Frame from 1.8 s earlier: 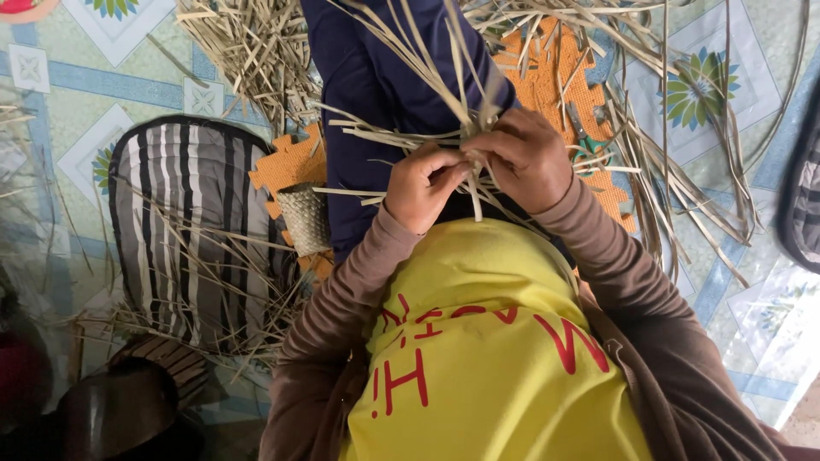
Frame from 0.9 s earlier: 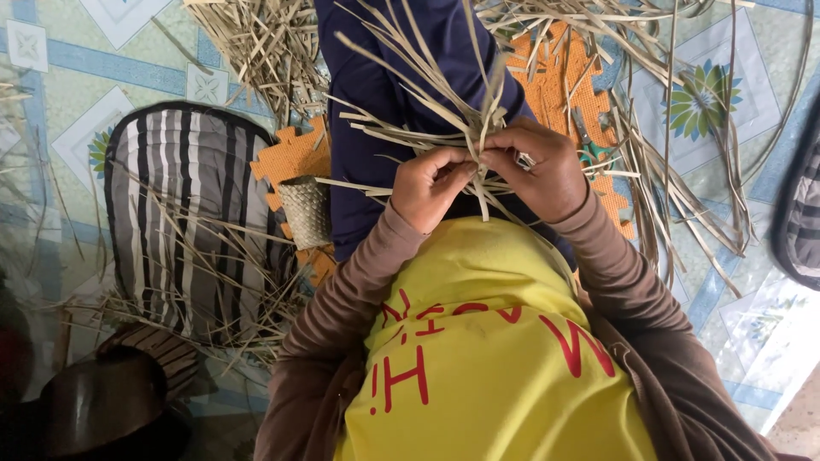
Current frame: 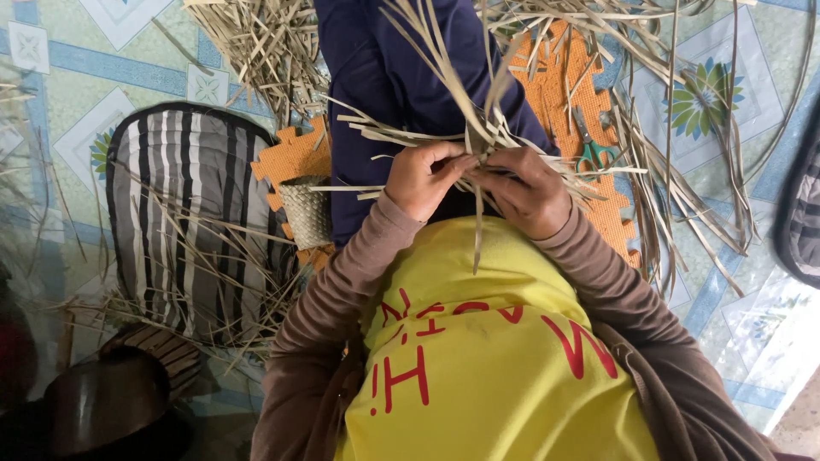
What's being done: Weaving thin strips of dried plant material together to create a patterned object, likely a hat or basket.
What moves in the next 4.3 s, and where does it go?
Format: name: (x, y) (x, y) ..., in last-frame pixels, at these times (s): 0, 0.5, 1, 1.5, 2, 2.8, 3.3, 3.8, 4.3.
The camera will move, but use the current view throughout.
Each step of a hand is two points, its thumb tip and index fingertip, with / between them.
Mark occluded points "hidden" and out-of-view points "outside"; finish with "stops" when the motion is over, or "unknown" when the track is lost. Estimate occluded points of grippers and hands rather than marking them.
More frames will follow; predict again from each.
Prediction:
left hand: (472, 159)/(469, 156) (473, 166)/(470, 165) (475, 171)/(472, 175) (480, 171)/(474, 172) (482, 169)/(482, 168) (358, 188)/(375, 161) (472, 172)/(468, 167) (468, 173)/(471, 167) (462, 175)/(465, 171)
right hand: (487, 176)/(471, 174) (489, 186)/(495, 169) (566, 131)/(576, 85) (508, 160)/(504, 164) (488, 176)/(488, 167) (474, 180)/(475, 157) (476, 192)/(480, 168) (486, 159)/(468, 147) (478, 175)/(475, 171)

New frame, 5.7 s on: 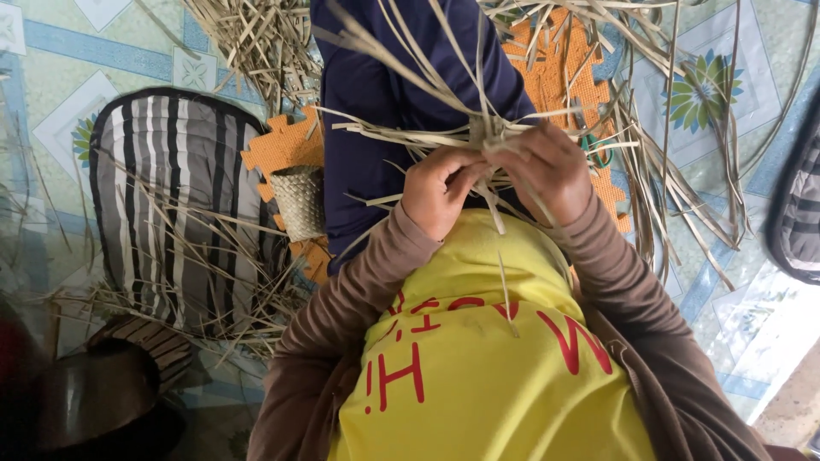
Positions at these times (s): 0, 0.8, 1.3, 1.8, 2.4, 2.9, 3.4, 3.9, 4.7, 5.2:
partly woven straw piece with loose strips: (486, 143) (481, 147) (483, 148) (485, 148) (484, 145) (479, 141) (474, 143) (477, 151) (472, 142) (466, 155)
left hand: (482, 160)/(485, 159) (477, 167)/(475, 157) (479, 170)/(477, 158) (477, 170)/(478, 157) (478, 162)/(476, 151) (471, 166)/(478, 158) (483, 152)/(466, 155) (470, 146)/(469, 149) (457, 129)/(461, 132) (464, 152)/(465, 158)
right hand: (491, 149)/(492, 150) (496, 159)/(495, 151) (498, 155)/(497, 146) (503, 160)/(499, 160) (511, 168)/(503, 149) (486, 173)/(486, 148) (498, 168)/(490, 147) (498, 144)/(493, 136) (481, 114)/(486, 112) (512, 139)/(509, 130)

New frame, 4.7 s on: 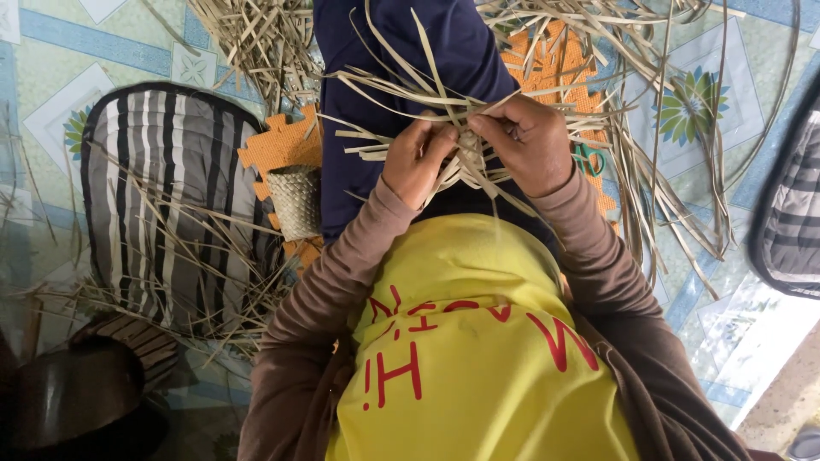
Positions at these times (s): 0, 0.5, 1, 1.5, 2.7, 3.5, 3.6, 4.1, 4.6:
partly woven straw piece with loose strips: (468, 146) (462, 158) (469, 165) (468, 160) (472, 127) (479, 140) stops
left hand: (452, 133)/(456, 136) (460, 155)/(460, 161) (467, 169)/(460, 173) (466, 162)/(467, 163) (467, 101)/(459, 106) (463, 143)/(463, 143) (465, 143)/(467, 143) (486, 141)/(473, 140) (484, 146)/(474, 145)
right hand: (478, 118)/(482, 117) (508, 144)/(505, 135) (486, 176)/(481, 168) (479, 186)/(472, 167) (482, 94)/(482, 88) (493, 139)/(502, 104) (494, 142)/(498, 126) (476, 181)/(467, 173) (501, 174)/(482, 170)

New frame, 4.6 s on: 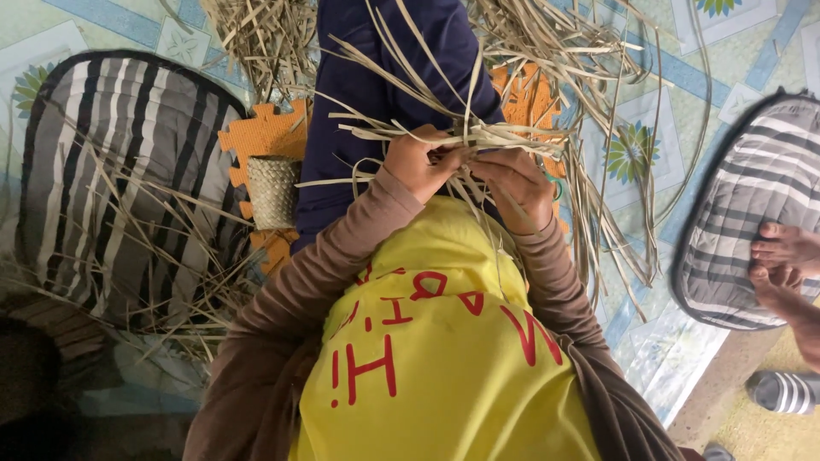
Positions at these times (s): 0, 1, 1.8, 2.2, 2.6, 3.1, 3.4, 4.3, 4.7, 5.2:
left hand: (469, 149)/(458, 147) (468, 158)/(467, 147) (464, 157)/(465, 152) (467, 159)/(463, 155) (469, 158)/(460, 151) (445, 149)/(451, 151) (454, 156)/(453, 152) (454, 159)/(453, 160) (452, 157)/(454, 154) (462, 167)/(460, 152)
right hand: (487, 172)/(469, 167) (478, 141)/(484, 140) (482, 143)/(471, 144) (483, 161)/(492, 167) (479, 161)/(483, 160) (481, 161)/(471, 142) (474, 166)/(467, 155) (475, 182)/(479, 175) (481, 173)/(483, 168) (476, 161)/(474, 140)

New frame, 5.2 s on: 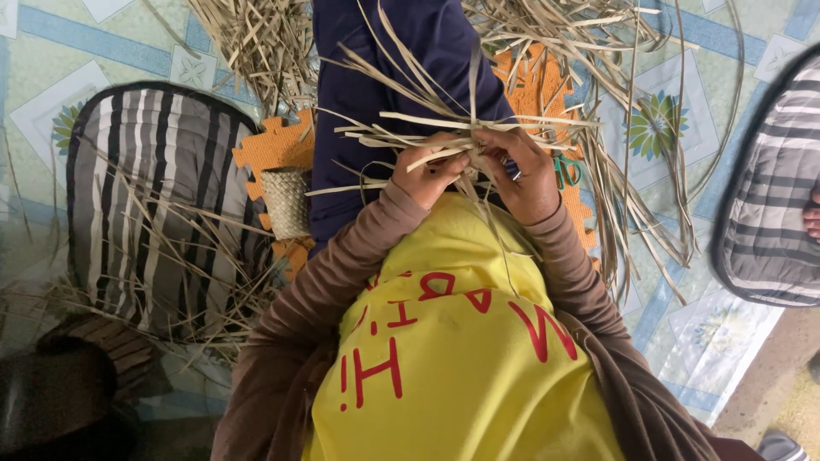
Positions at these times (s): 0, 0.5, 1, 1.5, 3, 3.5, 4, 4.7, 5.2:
left hand: (471, 159)/(469, 143) (477, 161)/(474, 152) (473, 159)/(474, 148) (473, 156)/(470, 140) (466, 155)/(468, 143) (465, 154)/(468, 146) (467, 150)/(466, 146) (451, 159)/(449, 156) (470, 153)/(450, 166)
right hand: (482, 152)/(477, 132) (481, 156)/(472, 140) (490, 138)/(504, 138) (504, 151)/(491, 155) (499, 148)/(501, 166) (482, 158)/(469, 145) (492, 153)/(481, 152) (472, 161)/(482, 146) (466, 164)/(469, 146)

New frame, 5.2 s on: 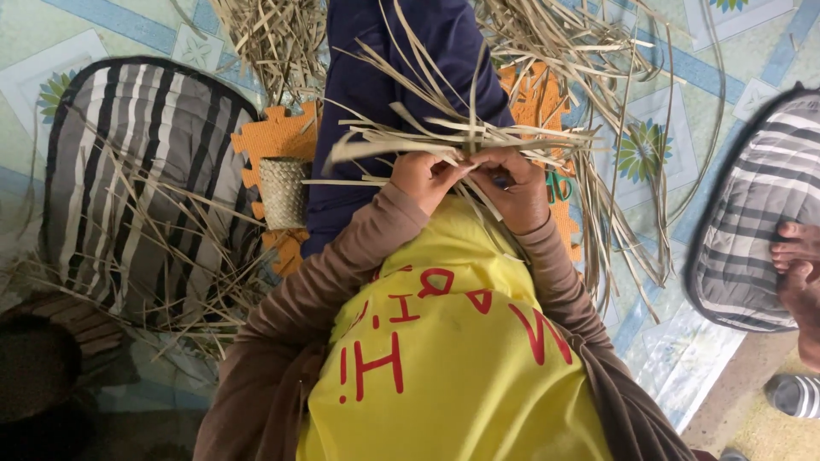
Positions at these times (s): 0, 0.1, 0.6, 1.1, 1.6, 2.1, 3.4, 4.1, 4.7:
left hand: (473, 161)/(451, 173) (469, 163)/(459, 162) (464, 163)/(464, 155) (474, 160)/(476, 154) (467, 152)/(472, 134) (463, 178)/(465, 170) (468, 163)/(464, 157) (469, 148)/(468, 141) (457, 146)/(462, 137)
right hand: (468, 172)/(474, 154) (469, 175)/(482, 158) (504, 157)/(502, 149) (491, 165)/(487, 158) (484, 165)/(475, 154) (481, 161)/(475, 156) (493, 155)/(491, 173) (480, 130)/(478, 121) (491, 126)/(497, 116)

